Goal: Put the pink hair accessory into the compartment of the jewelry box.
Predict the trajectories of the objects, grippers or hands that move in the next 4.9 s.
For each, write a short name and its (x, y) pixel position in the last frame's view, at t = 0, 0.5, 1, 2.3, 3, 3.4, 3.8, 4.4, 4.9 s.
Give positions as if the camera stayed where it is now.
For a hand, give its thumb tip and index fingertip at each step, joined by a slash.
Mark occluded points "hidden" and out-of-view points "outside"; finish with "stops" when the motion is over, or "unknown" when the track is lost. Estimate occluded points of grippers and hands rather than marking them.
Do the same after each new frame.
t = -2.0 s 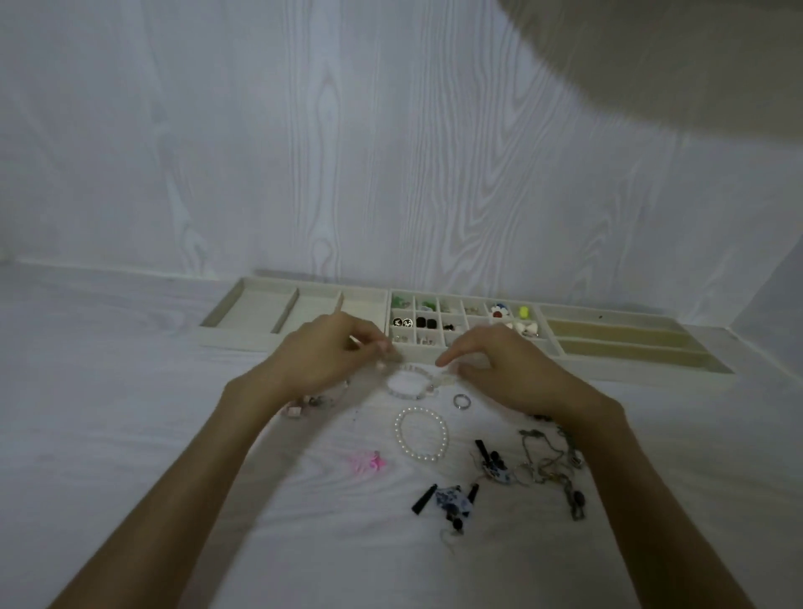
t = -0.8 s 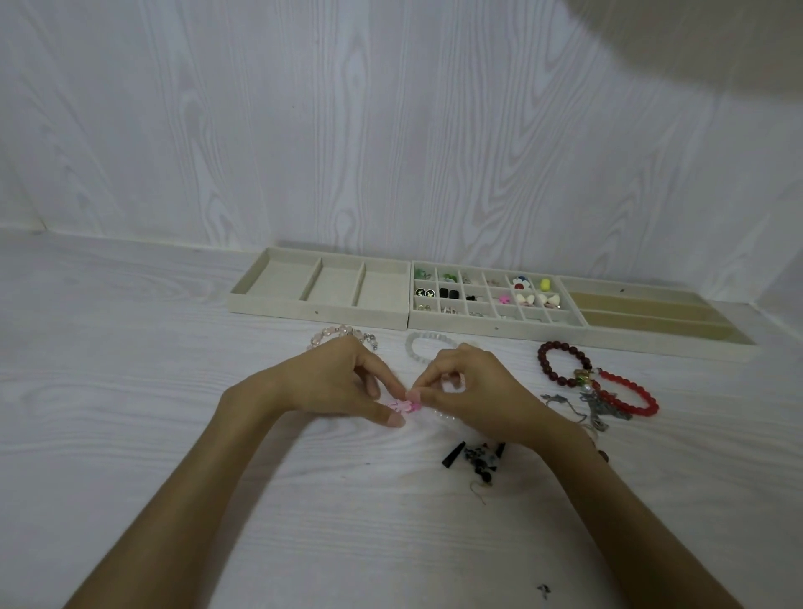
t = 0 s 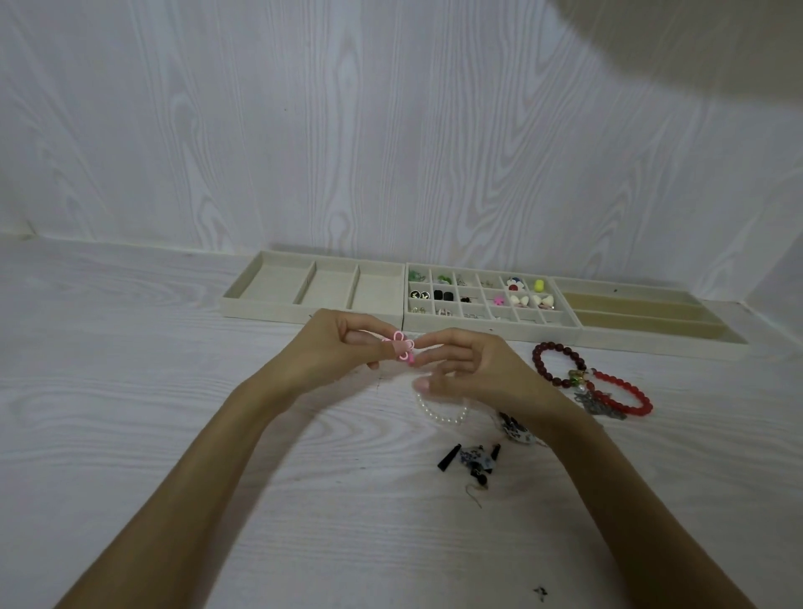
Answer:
pink flower hair accessory: (403, 348) (421, 330) (500, 253) (499, 295) stops
left hand: (412, 343)/(412, 339) (423, 327)/(418, 323) (504, 252)/(499, 251) (498, 287)/(495, 285) (490, 283)/(496, 278) (488, 282)/(507, 285) (483, 287)/(498, 278) (480, 283)/(503, 280) (493, 288)/(505, 287)
right hand: (414, 386)/(408, 348) (434, 336)/(425, 319) (513, 249)/(502, 249) (501, 288)/(499, 288) (497, 289)/(496, 288) (548, 275)/(521, 268) (542, 289)/(502, 284) stops

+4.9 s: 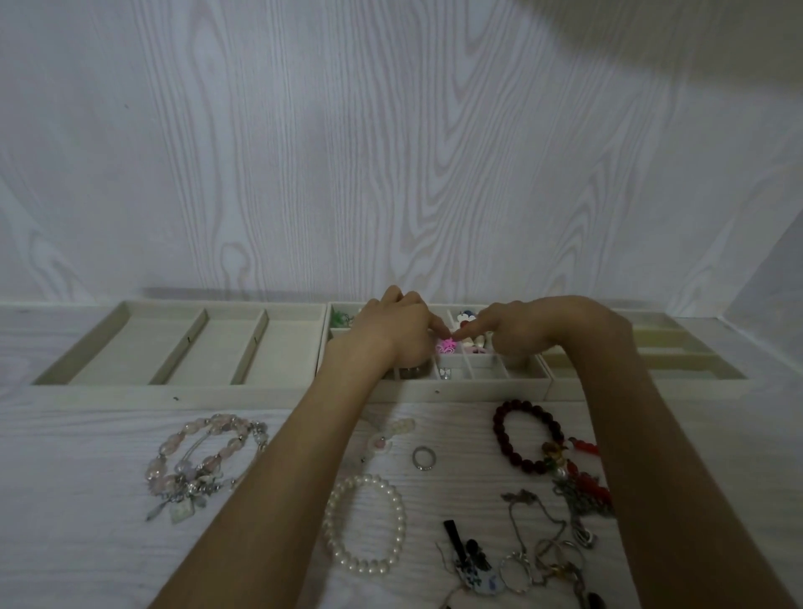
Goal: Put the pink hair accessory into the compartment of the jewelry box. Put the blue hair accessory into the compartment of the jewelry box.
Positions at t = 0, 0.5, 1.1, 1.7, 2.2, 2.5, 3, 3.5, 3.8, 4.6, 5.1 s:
blue-and-white accessory with black tassel: outside outside outside outside outside (436, 591) (507, 444) (566, 408) (539, 358) (504, 321) (511, 350)
left hand: (438, 332)/(454, 326) (426, 336)/(452, 327) (403, 333)/(425, 323) (350, 567)/(413, 548) (336, 538)/(392, 512) (353, 544)/(425, 503) (537, 490)/(533, 459) (543, 462)/(558, 432) (539, 394)/(537, 366) (486, 325)/(503, 331) (502, 357)/(498, 356)
right hand: (499, 338)/(448, 325) (491, 339)/(443, 330) (506, 355)/(474, 356) outside/(426, 603) outside outside/(405, 550) (512, 505)/(527, 429) (573, 459)/(577, 387) (543, 395)/(556, 347) (500, 303)/(502, 299) (501, 336)/(507, 332)

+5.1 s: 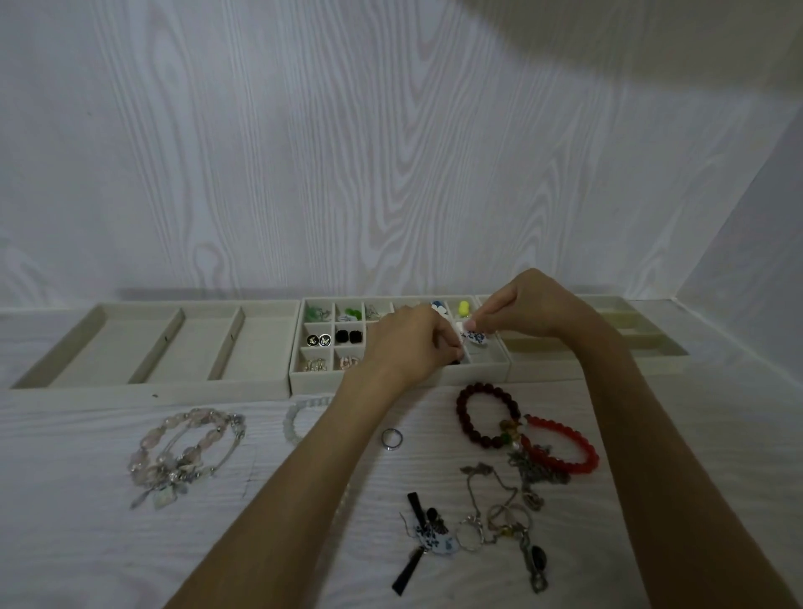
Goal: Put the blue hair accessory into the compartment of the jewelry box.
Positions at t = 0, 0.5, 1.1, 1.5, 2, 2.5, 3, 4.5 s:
blue-and-white accessory with black tassel: (473, 338) (454, 355) stops
blue-and-white accessory with black tassel: (434, 536) (434, 536) (434, 536) (434, 536) (422, 530) (424, 519) (474, 350) (460, 294)
left hand: (465, 345)/(462, 344) (423, 325)/(438, 312) (432, 344)/(455, 345) (423, 330)/(449, 323) (396, 517)/(422, 484) (395, 466)/(424, 417) (462, 343)/(481, 369) (450, 295)/(452, 283)
right hand: (463, 326)/(469, 322) (440, 348)/(441, 344) (457, 352)/(451, 348) (466, 360)/(465, 350) (412, 549)/(423, 504) (409, 529)/(418, 498) (455, 368)/(451, 361) (471, 287)/(454, 287)

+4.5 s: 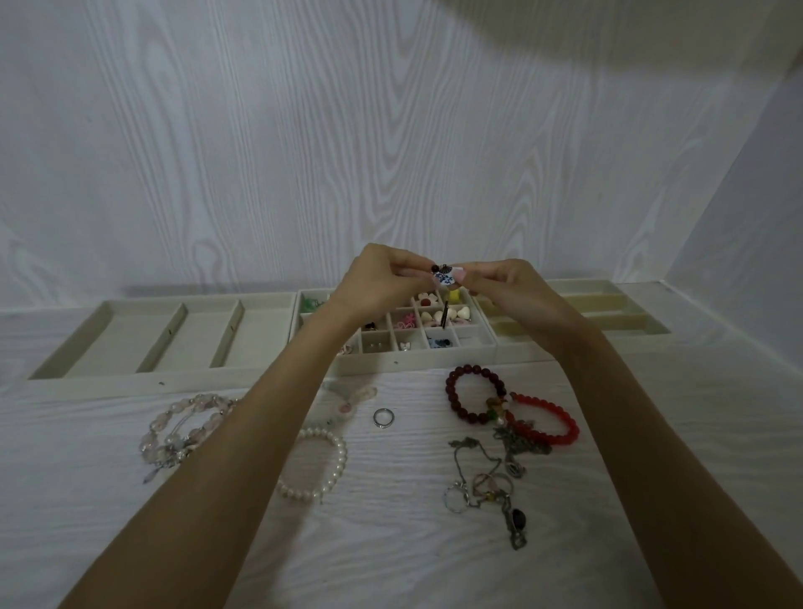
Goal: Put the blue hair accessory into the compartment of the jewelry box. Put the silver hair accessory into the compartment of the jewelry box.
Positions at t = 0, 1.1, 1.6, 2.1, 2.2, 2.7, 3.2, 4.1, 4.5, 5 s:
blue-and-white accessory with black tassel: (445, 279) (442, 336) stops
small silver ring: (384, 417) (384, 417) (384, 417) (384, 417) (384, 417) (384, 417) hidden hidden (462, 329) (497, 281)
left hand: (436, 281)/(438, 269) (441, 324)/(437, 321) (417, 328)/(429, 317) (412, 333)/(442, 333) (412, 333)/(442, 333) (412, 330)/(439, 323) (405, 400)/(430, 398) (378, 428)/(379, 418) (456, 321)/(447, 353) (432, 293)/(453, 291)
right hand: (455, 273)/(440, 273) (476, 300)/(467, 297) (473, 320)/(441, 328) (481, 318)/(444, 331) (471, 322)/(442, 336) (466, 321)/(437, 335) (516, 397)/(487, 406) (507, 458)/(470, 463) (477, 332)/(459, 318) (503, 272)/(500, 273)

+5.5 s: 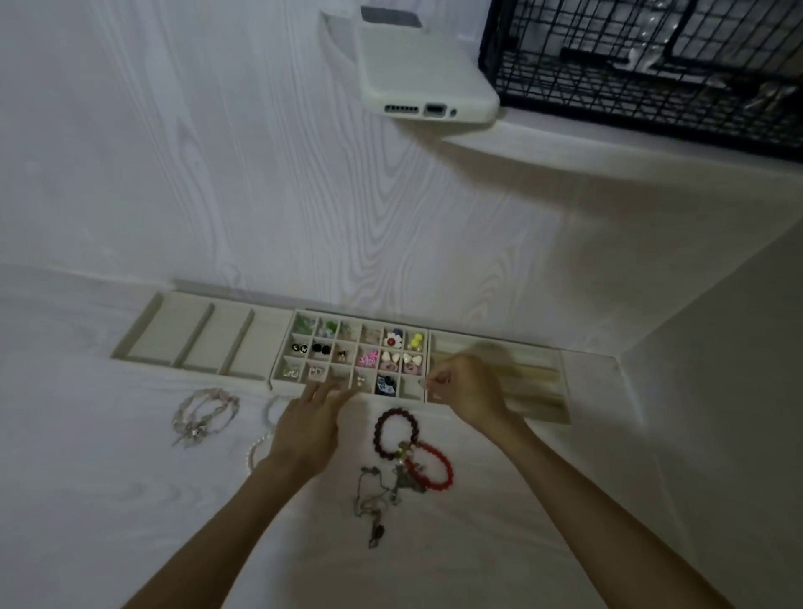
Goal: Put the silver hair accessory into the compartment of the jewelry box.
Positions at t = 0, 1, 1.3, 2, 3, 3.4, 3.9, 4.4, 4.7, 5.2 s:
bright red bead bracelet: (429, 466) (429, 466) (429, 466) (407, 463) (475, 466) (469, 475) (462, 486) stops
left hand: (322, 416)/(355, 380) (306, 408)/(333, 375) (315, 416)/(333, 388) (355, 514)/(347, 493) (340, 490)/(348, 475) (367, 506)/(365, 490) (346, 501)/(348, 494) (332, 502)/(345, 479) (391, 502)/(387, 480) (363, 477)/(366, 474)
right hand: (420, 380)/(423, 384) (423, 380)/(423, 385) (417, 382)/(413, 387) (393, 477)/(394, 431) (465, 454)/(453, 448) (432, 480)/(420, 452) (379, 514)/(374, 499) (407, 501)/(402, 494) (397, 503)/(390, 501) (414, 477)/(417, 482)

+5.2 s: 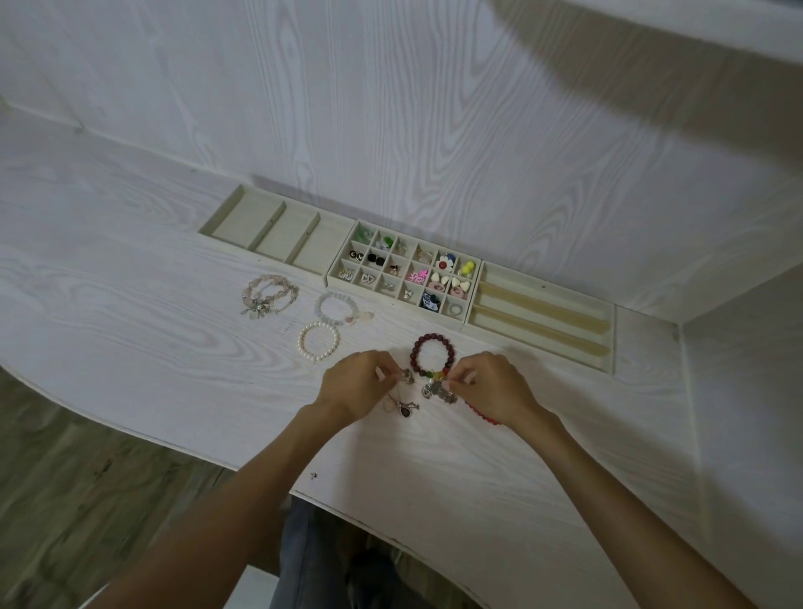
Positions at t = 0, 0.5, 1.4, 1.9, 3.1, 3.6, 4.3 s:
thin silver ring: hidden (447, 343) (460, 322) (457, 306) stops
dark red bead bracelet: (433, 355) (433, 355) (433, 355) (433, 355) (433, 355) (433, 355) (467, 359)
left hand: (397, 371)/(400, 370) (432, 330)/(433, 335) (454, 324)/(453, 319) (405, 325)/(429, 299) (380, 335)/(402, 314) (359, 375)/(376, 359) (375, 384)/(371, 376)
right hand: (443, 382)/(445, 387) (451, 351)/(455, 340) (464, 320)/(462, 320) (456, 303)/(457, 301) (467, 294)/(454, 292) (467, 362)/(433, 360) (493, 367)/(475, 363)

